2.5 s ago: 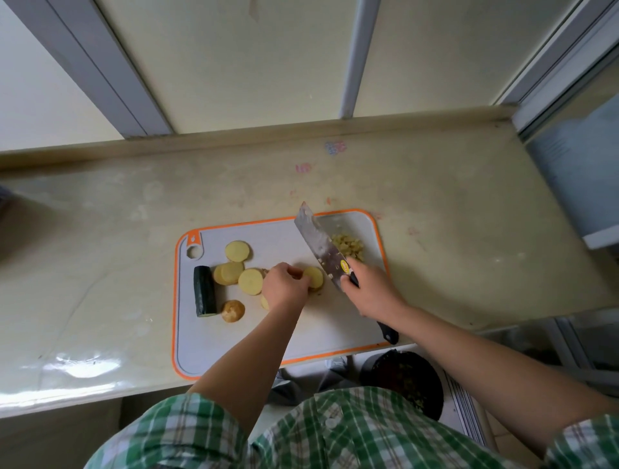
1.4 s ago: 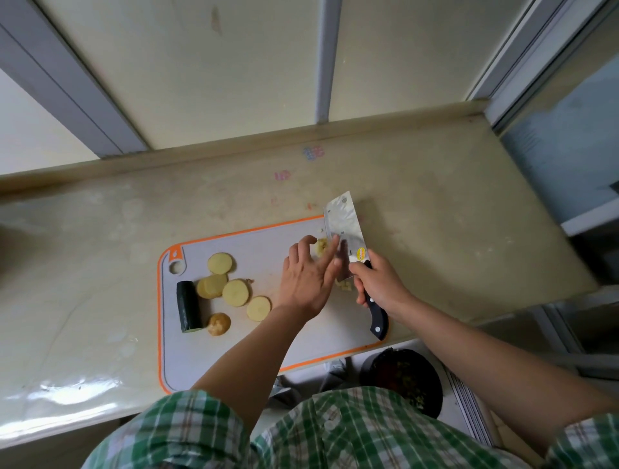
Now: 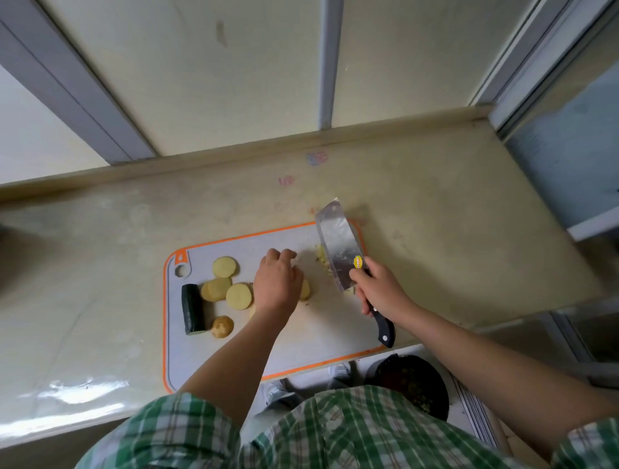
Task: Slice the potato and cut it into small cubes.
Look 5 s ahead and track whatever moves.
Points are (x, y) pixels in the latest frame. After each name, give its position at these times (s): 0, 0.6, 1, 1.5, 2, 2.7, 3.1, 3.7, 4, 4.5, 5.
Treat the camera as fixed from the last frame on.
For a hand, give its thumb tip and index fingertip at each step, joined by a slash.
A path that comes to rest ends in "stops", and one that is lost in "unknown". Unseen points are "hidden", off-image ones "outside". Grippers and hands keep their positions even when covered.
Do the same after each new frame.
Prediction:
cleaver with black handle: (346, 256) (323, 265) (325, 270) (313, 276) (307, 275) (302, 276) (302, 267) (296, 275) (301, 272) (298, 278) (299, 272)
stack of potato slices: (303, 288) (301, 290) (282, 284) (298, 293) stops
left hand: (293, 266)/(291, 252) (304, 298)/(294, 274) (286, 291)/(273, 270) (298, 294)/(285, 284) (295, 292)/(290, 292) (296, 296)/(290, 292) (296, 295)/(289, 292) (296, 294)/(289, 292) (295, 293)/(290, 291) (289, 292)/(289, 288) (290, 292)/(287, 294)
right hand: (354, 271)/(358, 278) (340, 285)/(348, 291) (339, 287)/(345, 295) (328, 296)/(334, 299) (326, 294)/(331, 297) (320, 299)/(325, 301) (318, 290)/(322, 294) (314, 300)/(316, 302) (318, 295)/(319, 297) (318, 303)/(321, 306) (316, 296)/(320, 299)

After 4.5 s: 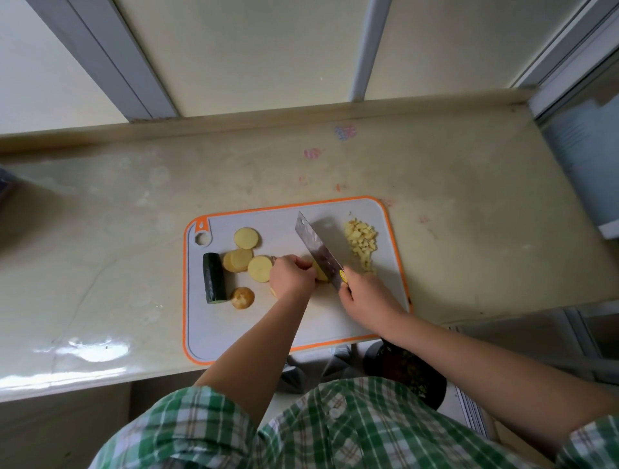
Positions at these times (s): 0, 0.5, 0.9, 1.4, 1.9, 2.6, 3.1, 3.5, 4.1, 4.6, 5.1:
cleaver with black handle: (325, 255) (325, 249) (321, 257) (323, 254) (318, 260) (353, 227) (366, 233) (351, 243) (336, 248) (334, 243) (328, 240)
stack of potato slices: (319, 270) (320, 271) (316, 272) (317, 272) (314, 277) (328, 275) (333, 265) (318, 258) stops
left hand: (311, 268)/(312, 265) (313, 269)/(310, 270) (312, 272)/(311, 276) (315, 271)/(312, 276) (309, 273)/(312, 279) (310, 271)/(311, 255) (327, 270)/(329, 254) (319, 275)/(311, 241) (322, 263)/(312, 245) (315, 256)/(313, 245) (317, 270)/(312, 251)
right hand: (343, 282)/(346, 284) (341, 274)/(346, 278) (340, 283)/(344, 286) (340, 277)/(345, 280) (337, 286)/(338, 287) (362, 244)/(370, 250) (374, 252)/(381, 260) (362, 259)/(367, 262) (353, 270)/(360, 275) (350, 267)/(359, 273) (343, 264)/(349, 271)

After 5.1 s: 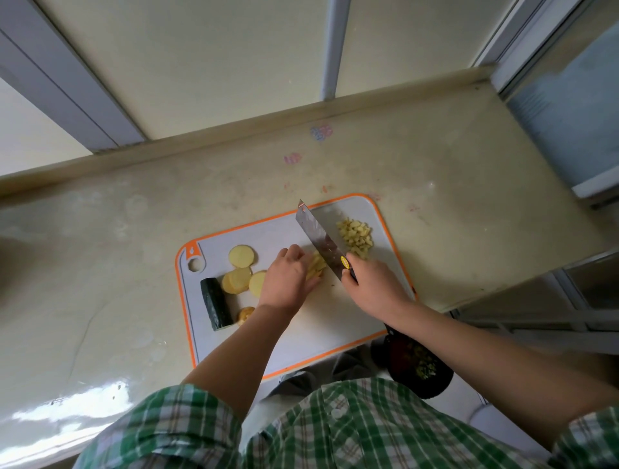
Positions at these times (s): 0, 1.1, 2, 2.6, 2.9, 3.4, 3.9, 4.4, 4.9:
cleaver with black handle: (326, 246) (336, 244) (328, 249) (320, 248) (320, 249) (318, 241) (315, 248) (315, 243) (312, 250)
left hand: (319, 276)/(310, 257) (300, 267)/(290, 268) (315, 276)/(307, 256) (318, 272)/(311, 268) (317, 273)/(312, 269) (317, 272)/(304, 264) (314, 273)/(308, 265) stops
right hand: (345, 267)/(352, 272) (354, 266)/(360, 270) (345, 274)/(351, 277) (337, 272)/(339, 275) (336, 276)/(340, 280) (338, 262)/(340, 266) (332, 276)/(338, 280) (335, 264)/(339, 269) (329, 277)/(334, 283)

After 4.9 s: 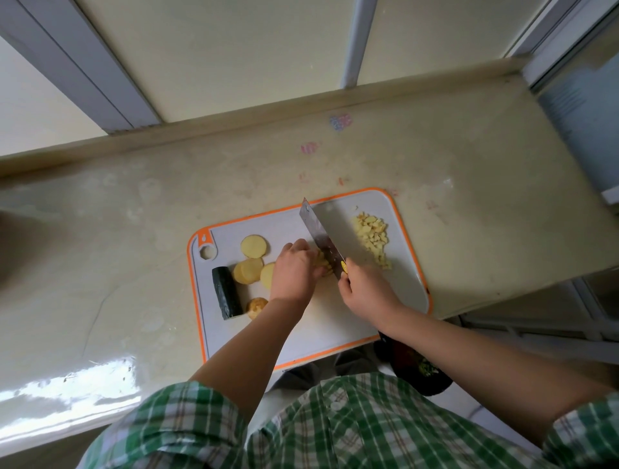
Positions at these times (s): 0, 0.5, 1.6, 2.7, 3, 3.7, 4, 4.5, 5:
cleaver with black handle: (326, 244) (327, 239) (326, 243) (334, 240) (314, 249) (348, 248) (336, 258) (335, 248) (335, 246)
stack of potato slices: (323, 263) (321, 262) (319, 263) (318, 267) (330, 247) (366, 240) hidden hidden hidden
left hand: (323, 264)/(315, 260) (323, 264)/(310, 264) (314, 266)/(307, 264) (310, 258)/(304, 257) (290, 263)/(291, 259) (296, 281)/(286, 263) (279, 298)/(268, 274) (251, 269)/(235, 267) (246, 260)/(243, 257)
right hand: (342, 273)/(347, 279) (347, 264)/(352, 269) (344, 268)/(349, 273) (346, 262)/(349, 269) (331, 279)/(336, 283) (363, 266)/(369, 272) (352, 273)/(360, 280) (349, 263)/(358, 271) (349, 261)/(359, 269)

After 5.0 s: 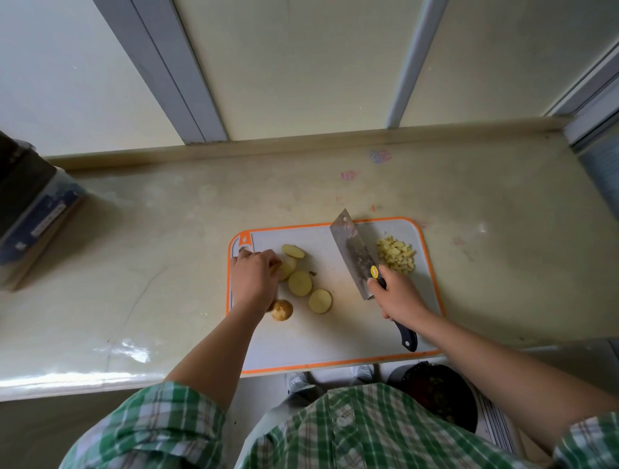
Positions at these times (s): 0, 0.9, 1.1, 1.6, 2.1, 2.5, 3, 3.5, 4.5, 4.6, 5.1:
cleaver with black handle: (360, 263) (377, 260) (383, 264) (382, 267) (381, 271) (372, 252) (364, 266) (361, 269) (365, 246) (371, 252) (376, 268)
round potato slice: (284, 268) (342, 275) (348, 284) (354, 288) (354, 288) hidden hidden hidden (354, 290) stops
small potato slice: (274, 269) (275, 254) stops
left hand: (278, 263)/(276, 259) (337, 277)/(337, 270) (349, 296)/(340, 267) (358, 290)/(346, 269) (357, 292)/(346, 271) (374, 251)/(379, 263) (352, 260)/(363, 268) (346, 257)/(353, 269) (358, 265)/(345, 253) (353, 298)/(347, 263) (351, 299)/(349, 276)
right hand: (371, 279)/(379, 288) (388, 278)/(395, 286) (394, 283)/(404, 292) (397, 286)/(408, 295) (395, 288)/(406, 295) (394, 292)/(392, 277) (389, 287)/(368, 261) (380, 264)/(370, 243) (379, 278)/(379, 278) (384, 280)/(391, 286) (390, 300)/(399, 303)

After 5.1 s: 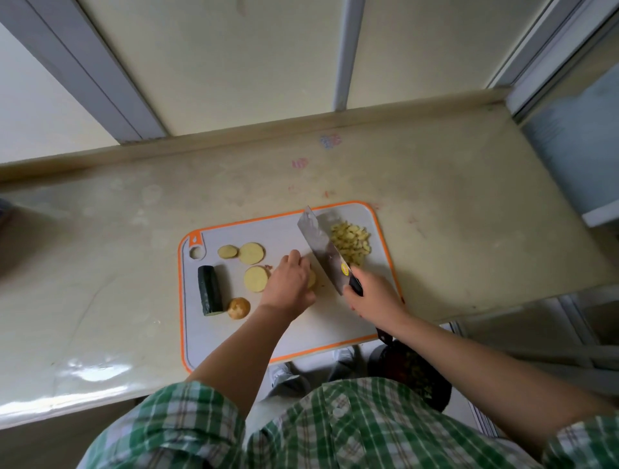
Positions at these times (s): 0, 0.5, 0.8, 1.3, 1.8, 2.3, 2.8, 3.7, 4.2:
cleaver with black handle: (329, 255) (317, 263) (319, 263) (319, 262) (313, 260) (310, 261) (309, 261) (304, 257) (299, 261)
left hand: (310, 288)/(306, 266) (292, 284)/(285, 277) (292, 287)/(293, 279) (297, 276)/(295, 275) (297, 278)/(294, 277) stops
right hand: (345, 285)/(354, 288) (339, 295)/(345, 289) (343, 294)/(349, 289) (335, 285)/(341, 284) (333, 284)/(336, 283) (328, 288)/(329, 284) (327, 284)/(330, 284) (322, 281)/(325, 280) (319, 288)/(319, 285)

